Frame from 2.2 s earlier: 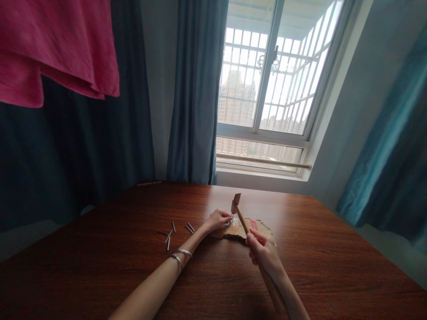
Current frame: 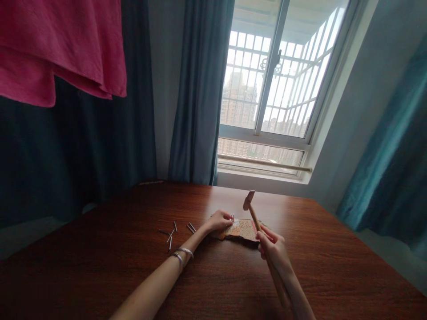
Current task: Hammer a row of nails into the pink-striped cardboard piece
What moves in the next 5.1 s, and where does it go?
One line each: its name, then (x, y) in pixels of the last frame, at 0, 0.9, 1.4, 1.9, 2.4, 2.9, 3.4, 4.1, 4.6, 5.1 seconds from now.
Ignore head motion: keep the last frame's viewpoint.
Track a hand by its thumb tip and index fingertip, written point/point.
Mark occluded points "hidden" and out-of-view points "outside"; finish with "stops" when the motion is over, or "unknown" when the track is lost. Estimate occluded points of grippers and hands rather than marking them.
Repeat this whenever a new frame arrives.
wooden-handled hammer: (263, 240) (284, 245) (285, 246) stops
steel nail: (170, 236) (170, 236) (170, 236) (170, 236) (170, 236) (170, 236) (168, 236) (225, 239) (236, 214) (235, 217)
right hand: (258, 232)/(257, 224) (284, 244)/(282, 234) (284, 246)/(283, 237) (284, 247)/(284, 239) (285, 247)/(285, 239) (281, 242)/(280, 234) (278, 239)/(276, 233) (226, 240)/(224, 242) (237, 213)/(235, 214) (236, 217)/(233, 217)

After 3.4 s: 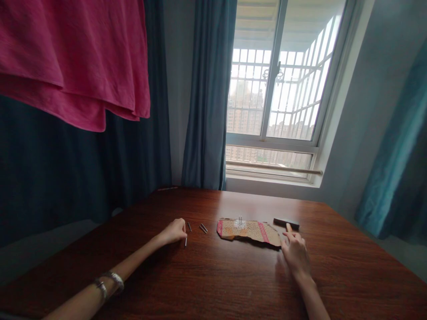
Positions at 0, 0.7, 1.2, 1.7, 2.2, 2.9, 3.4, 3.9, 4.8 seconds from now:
wooden-handled hammer: (294, 249) (294, 249) (294, 249) (294, 249) (294, 249) (294, 249) (294, 249) (290, 231) (265, 231)
steel nail: (185, 234) (234, 236) (244, 215) (243, 218) stops
left hand: (184, 235)/(184, 236) (235, 240)/(233, 243) (232, 212)/(235, 204) (237, 216)/(241, 207) (244, 220)/(244, 218) stops
right hand: (285, 239)/(283, 233) (235, 236)/(233, 239) (245, 214)/(243, 216) (244, 218)/(241, 219) (245, 220)/(242, 222) (255, 216)/(252, 214) (289, 239)/(295, 241) (282, 218)/(281, 223) (258, 223)/(258, 228)

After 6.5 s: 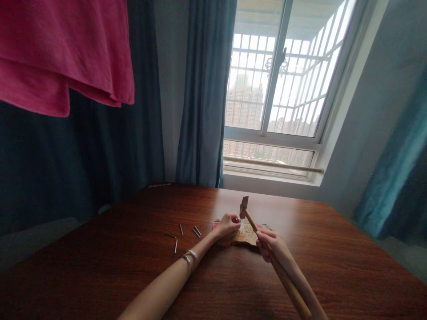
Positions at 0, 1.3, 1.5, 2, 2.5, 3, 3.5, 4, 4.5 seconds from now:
wooden-handled hammer: (264, 244) (264, 242) (263, 242) (264, 243) (265, 242) (264, 242) (264, 243) (267, 241) (289, 244)
right hand: (257, 231)/(253, 231) (257, 231)/(253, 232) (256, 232)/(253, 233) (258, 231)/(255, 233) (258, 231)/(255, 233) (257, 231)/(255, 233) (257, 232)/(255, 234) (260, 231)/(258, 233) (283, 235)/(280, 231)

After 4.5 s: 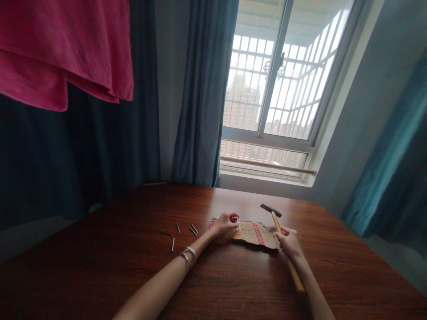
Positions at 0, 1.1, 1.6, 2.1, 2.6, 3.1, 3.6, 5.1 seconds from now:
steel nail: (173, 244) (173, 244) (173, 244) (173, 244) (173, 244) (173, 244) (172, 246) (232, 240)
left hand: (239, 224)/(239, 219) (226, 206)/(229, 208) (226, 207)/(230, 210) (226, 207)/(230, 210) (231, 197)/(235, 201) (186, 231)/(183, 235) (168, 245)/(170, 250) (236, 243)/(236, 245)
right hand: (277, 233)/(275, 229) (282, 238)/(281, 240) (283, 240)/(285, 240) (274, 232)/(270, 223) (257, 240)/(254, 231) (257, 241)/(255, 232) (257, 241)/(255, 233) (236, 243)/(231, 242)

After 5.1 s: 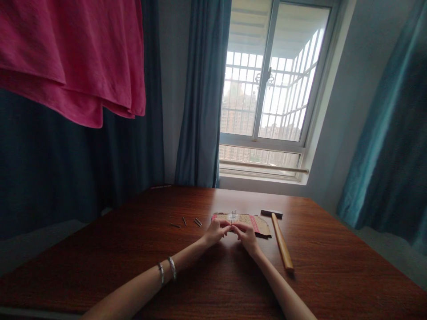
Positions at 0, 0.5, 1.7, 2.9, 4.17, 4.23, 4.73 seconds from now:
steel nail: (231, 227) (232, 226) (236, 214) stops
left hand: (233, 227)/(234, 229) (235, 226)/(235, 228) (232, 208)/(234, 202) (236, 212)/(236, 207) (237, 214)/(238, 214) stops
right hand: (234, 227)/(230, 227) (235, 225)/(232, 224) (239, 212)/(236, 212) (238, 214)/(235, 214) (265, 214)/(265, 210) (271, 216)/(273, 212) (274, 230)/(278, 230)

